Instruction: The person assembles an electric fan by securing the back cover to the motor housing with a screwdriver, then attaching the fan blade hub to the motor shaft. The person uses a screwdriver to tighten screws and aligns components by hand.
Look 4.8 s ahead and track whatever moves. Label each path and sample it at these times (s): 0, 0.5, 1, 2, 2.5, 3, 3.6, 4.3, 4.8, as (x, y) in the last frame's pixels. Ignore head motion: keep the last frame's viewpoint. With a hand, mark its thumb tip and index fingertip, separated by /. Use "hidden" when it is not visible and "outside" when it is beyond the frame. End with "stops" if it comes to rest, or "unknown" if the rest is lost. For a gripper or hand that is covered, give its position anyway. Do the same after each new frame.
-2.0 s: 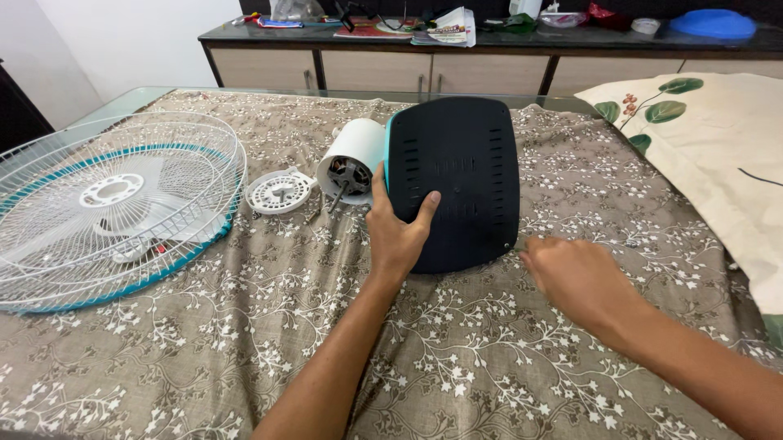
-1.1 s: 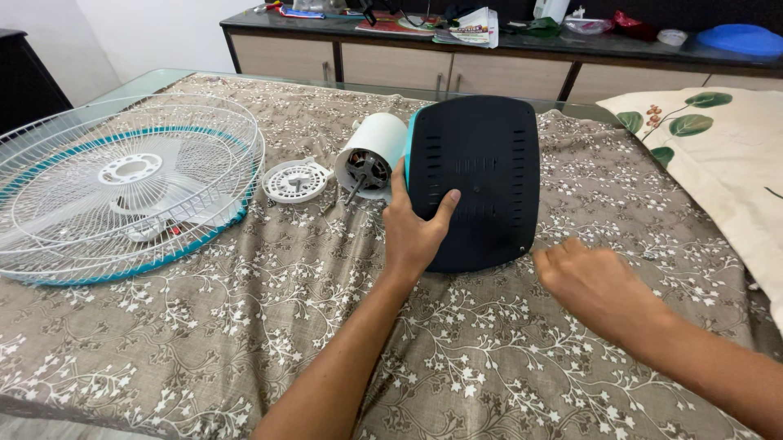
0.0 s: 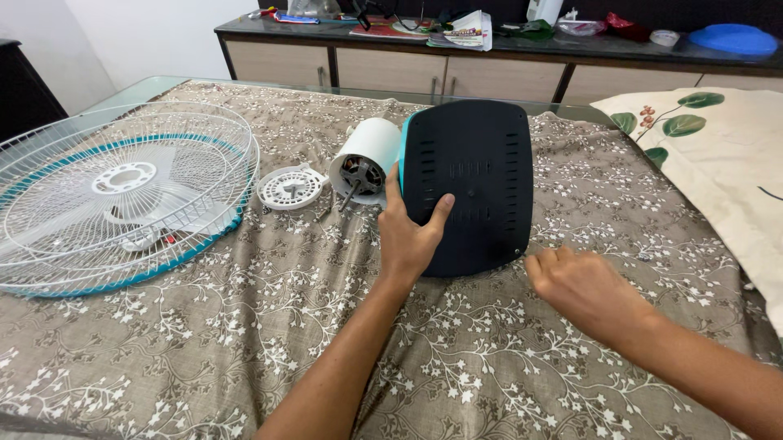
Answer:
green-handled screwdriver: (526, 257) (529, 262) (543, 269) (551, 269) (542, 263) (532, 256) (533, 257) (530, 254) (539, 254)
left hand: (448, 198)/(399, 161) (448, 197)/(402, 160) (448, 197)/(402, 160) (450, 198)/(402, 160) (454, 202)/(403, 164) (464, 206)/(444, 193) (463, 208)/(444, 201) stops
right hand: (573, 269)/(556, 265) (528, 267)/(531, 277) (537, 275)/(544, 263) (549, 273)/(549, 268) (550, 277)/(551, 267) (578, 274)/(557, 261) (537, 261)/(542, 276) (566, 269)/(534, 245) (546, 263)/(552, 262)

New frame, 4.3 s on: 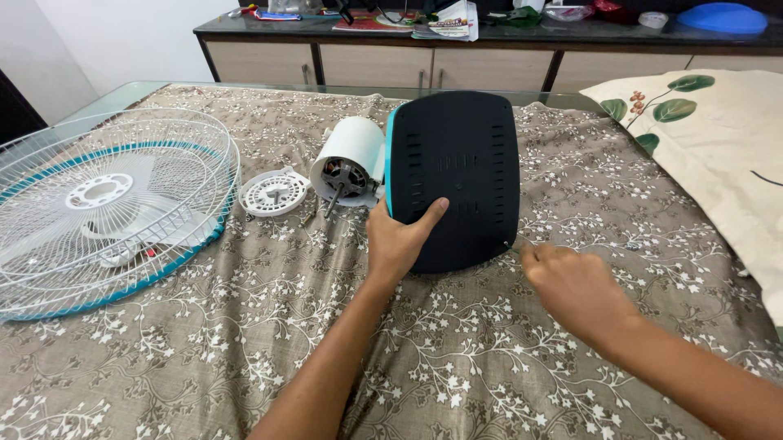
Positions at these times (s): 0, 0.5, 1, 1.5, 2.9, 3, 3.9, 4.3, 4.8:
green-handled screwdriver: (519, 251) (528, 250) (526, 251) (524, 252) (516, 248) (517, 248) (516, 249) (515, 249) (538, 270)
right hand: (556, 264)/(523, 240) (536, 259)/(542, 258) (535, 264)/(539, 257) (546, 267)/(534, 249) (527, 252)/(541, 271) (527, 252)/(535, 264) (539, 258)/(549, 276) (536, 256)/(535, 273) (537, 277)/(545, 277)

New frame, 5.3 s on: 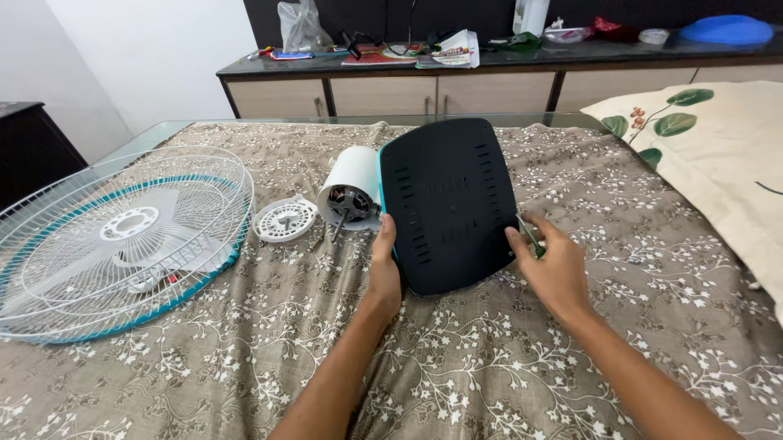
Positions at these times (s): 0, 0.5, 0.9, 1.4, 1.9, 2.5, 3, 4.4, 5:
green-handled screwdriver: (532, 241) (535, 254) (529, 260) (572, 233) (596, 278) stops
small silver screw: hidden hidden hidden hidden hidden (635, 256) (565, 223) hidden (434, 293)
left hand: (382, 217)/(403, 213) (375, 220)/(403, 212) (376, 220)/(403, 217) (375, 220)/(402, 214) (376, 219)/(403, 215) (376, 219)/(405, 213) (378, 220)/(393, 216) (391, 223)/(424, 224) (394, 224)/(406, 223)
right hand: (510, 231)/(526, 214) (503, 252)/(512, 242) (503, 263)/(522, 236) (574, 240)/(583, 225) (647, 264)/(647, 235) (641, 263)/(638, 253) (567, 232)/(566, 228) (437, 297)/(439, 292) (567, 267)/(558, 262)

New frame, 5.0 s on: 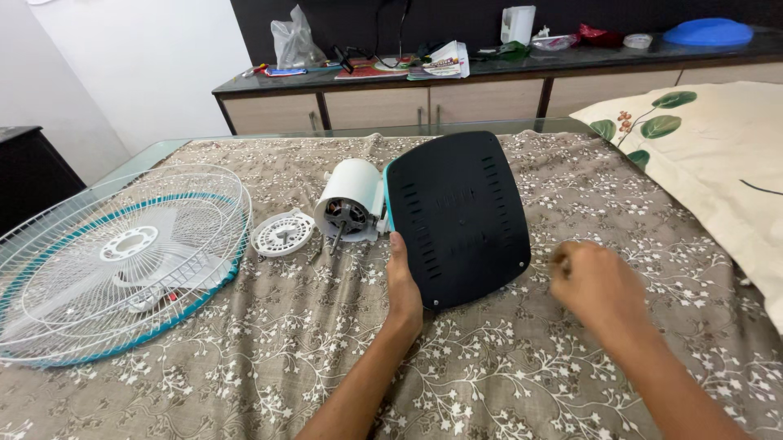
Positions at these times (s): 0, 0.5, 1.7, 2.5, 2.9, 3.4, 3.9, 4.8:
green-handled screwdriver: (597, 278) (601, 275) (474, 319) (460, 314) (471, 320) (455, 317) (468, 326) (456, 314)
left hand: (394, 237)/(405, 235) (392, 236)/(415, 231) (392, 235)/(420, 230) (392, 236)/(417, 231) (393, 235)/(410, 233) (391, 236)/(417, 231) (390, 236)/(415, 230) (386, 237)/(423, 229)
right hand: (565, 273)/(556, 268) (598, 284)/(609, 276) (473, 334)/(473, 315) (468, 340)/(470, 319) (461, 331)/(477, 319) (468, 344)/(468, 320) (457, 332)/(481, 333) (464, 335)/(469, 316)

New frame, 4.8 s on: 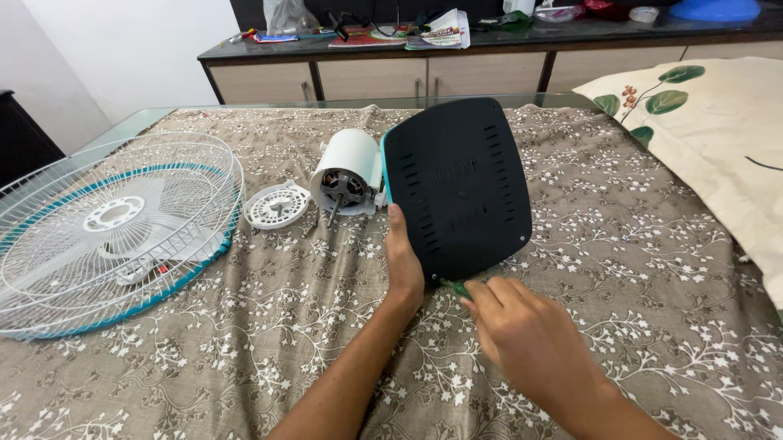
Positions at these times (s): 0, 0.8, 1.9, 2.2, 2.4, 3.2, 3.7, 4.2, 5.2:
green-handled screwdriver: (459, 288) hidden (443, 283) (441, 283) (451, 286) (441, 281) (457, 292) hidden hidden
right hand: (470, 310)/(475, 290) (471, 310)/(471, 303) (460, 297)/(468, 301) (447, 285)/(465, 301) (468, 293)/(467, 274) (445, 285)/(459, 315) (463, 299)/(466, 291) (466, 307)/(460, 308) (473, 297)/(461, 292)

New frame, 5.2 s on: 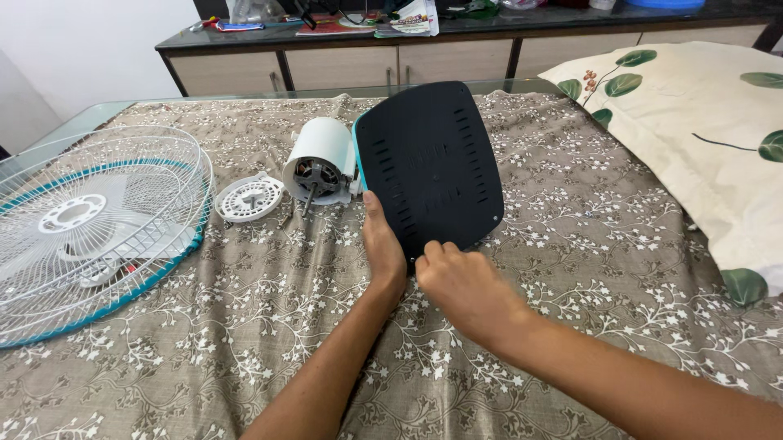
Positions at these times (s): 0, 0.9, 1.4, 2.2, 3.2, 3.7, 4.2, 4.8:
left hand: (364, 195)/(399, 193) (365, 194)/(384, 195) (363, 196)/(399, 195) (362, 197)/(390, 193) (368, 193)/(386, 193) (362, 194)/(383, 186) (350, 191)/(370, 189) (341, 174)/(372, 172)
right hand: (449, 274)/(437, 270) (424, 264)/(433, 271) (448, 281)/(439, 276) (427, 266)/(434, 272) (509, 220)/(515, 220) (502, 212)/(502, 203) (490, 234)/(493, 230) (502, 215)/(492, 215)

